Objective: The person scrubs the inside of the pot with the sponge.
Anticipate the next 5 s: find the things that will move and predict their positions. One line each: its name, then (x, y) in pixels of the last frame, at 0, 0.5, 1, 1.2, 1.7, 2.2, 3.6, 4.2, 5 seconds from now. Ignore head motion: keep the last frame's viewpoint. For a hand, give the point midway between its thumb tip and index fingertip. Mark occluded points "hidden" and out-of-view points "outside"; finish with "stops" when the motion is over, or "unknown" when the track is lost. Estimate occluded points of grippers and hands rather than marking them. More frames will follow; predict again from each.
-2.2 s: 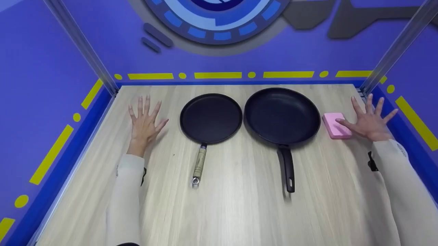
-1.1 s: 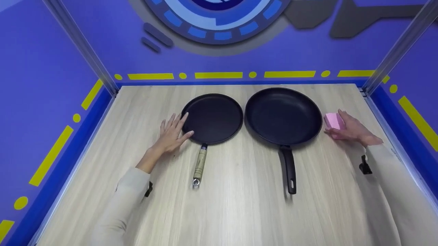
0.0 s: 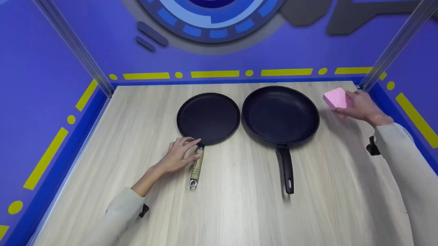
pink sponge: (337, 100) (297, 89) (239, 109) (229, 118) (220, 124) (214, 131) (195, 129) (188, 114) (213, 102)
left hand: (203, 150) (203, 155) stops
right hand: (340, 105) (300, 93) (244, 113) (234, 123) (225, 129) (219, 135) (197, 135) (192, 120) (216, 106)

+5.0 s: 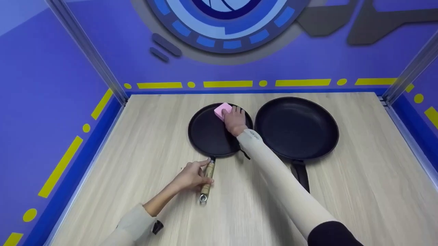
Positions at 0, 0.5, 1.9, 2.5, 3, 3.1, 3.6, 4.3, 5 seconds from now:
pink sponge: (225, 113) (233, 116) (205, 140) (201, 123) (212, 114) (212, 114) (201, 130) (210, 119) (203, 132)
right hand: (229, 117) (236, 120) (209, 147) (204, 128) (218, 120) (217, 121) (206, 137) (215, 126) (208, 138)

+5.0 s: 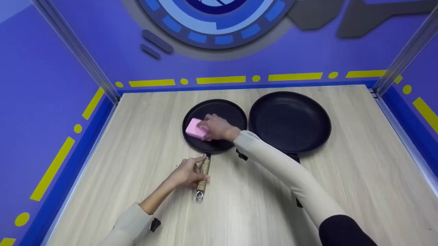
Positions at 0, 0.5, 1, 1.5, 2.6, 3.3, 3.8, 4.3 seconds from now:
pink sponge: (198, 129) (208, 120) (213, 118) (203, 135) (205, 139) (224, 113) (211, 140) (227, 116)
right hand: (203, 135) (212, 127) (217, 125) (208, 142) (210, 144) (230, 121) (217, 146) (232, 123)

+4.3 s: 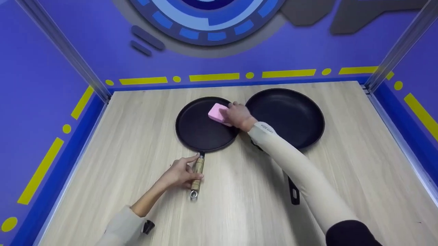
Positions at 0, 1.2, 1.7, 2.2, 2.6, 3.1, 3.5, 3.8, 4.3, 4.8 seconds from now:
pink sponge: (220, 114) (190, 130) (190, 116) (217, 107) (225, 114) (222, 112) (218, 111) (220, 122) (195, 133) (202, 139)
right hand: (226, 121) (196, 135) (195, 120) (220, 112) (228, 121) (225, 120) (224, 118) (221, 131) (200, 142) (207, 141)

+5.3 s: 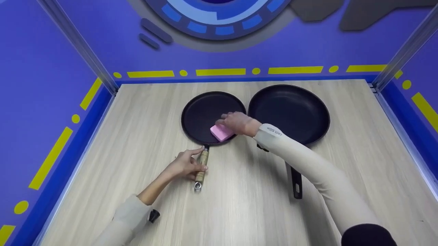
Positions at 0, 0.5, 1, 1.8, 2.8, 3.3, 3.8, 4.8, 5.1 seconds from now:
pink sponge: (222, 131) (222, 120) (264, 99) (275, 115) (284, 95) (307, 101) (318, 124) (271, 128) (263, 116)
left hand: (209, 160) (208, 160) (215, 147) (294, 163) (300, 168) stops
right hand: (228, 128) (230, 119) (269, 101) (277, 118) (291, 100) (311, 99) (327, 125) (274, 131) (266, 119)

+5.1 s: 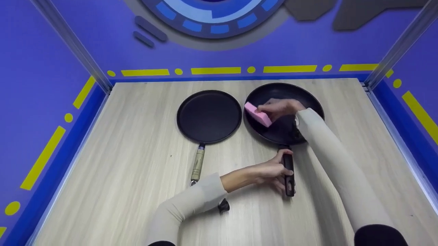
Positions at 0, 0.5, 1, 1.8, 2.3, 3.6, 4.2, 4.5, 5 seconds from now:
pink sponge: (258, 114) (264, 98) (273, 97) (261, 115) (270, 102) (287, 100) (262, 119) (263, 116) (293, 103)
right hand: (261, 117) (266, 101) (274, 101) (263, 118) (272, 107) (289, 107) (264, 124) (265, 121) (293, 108)

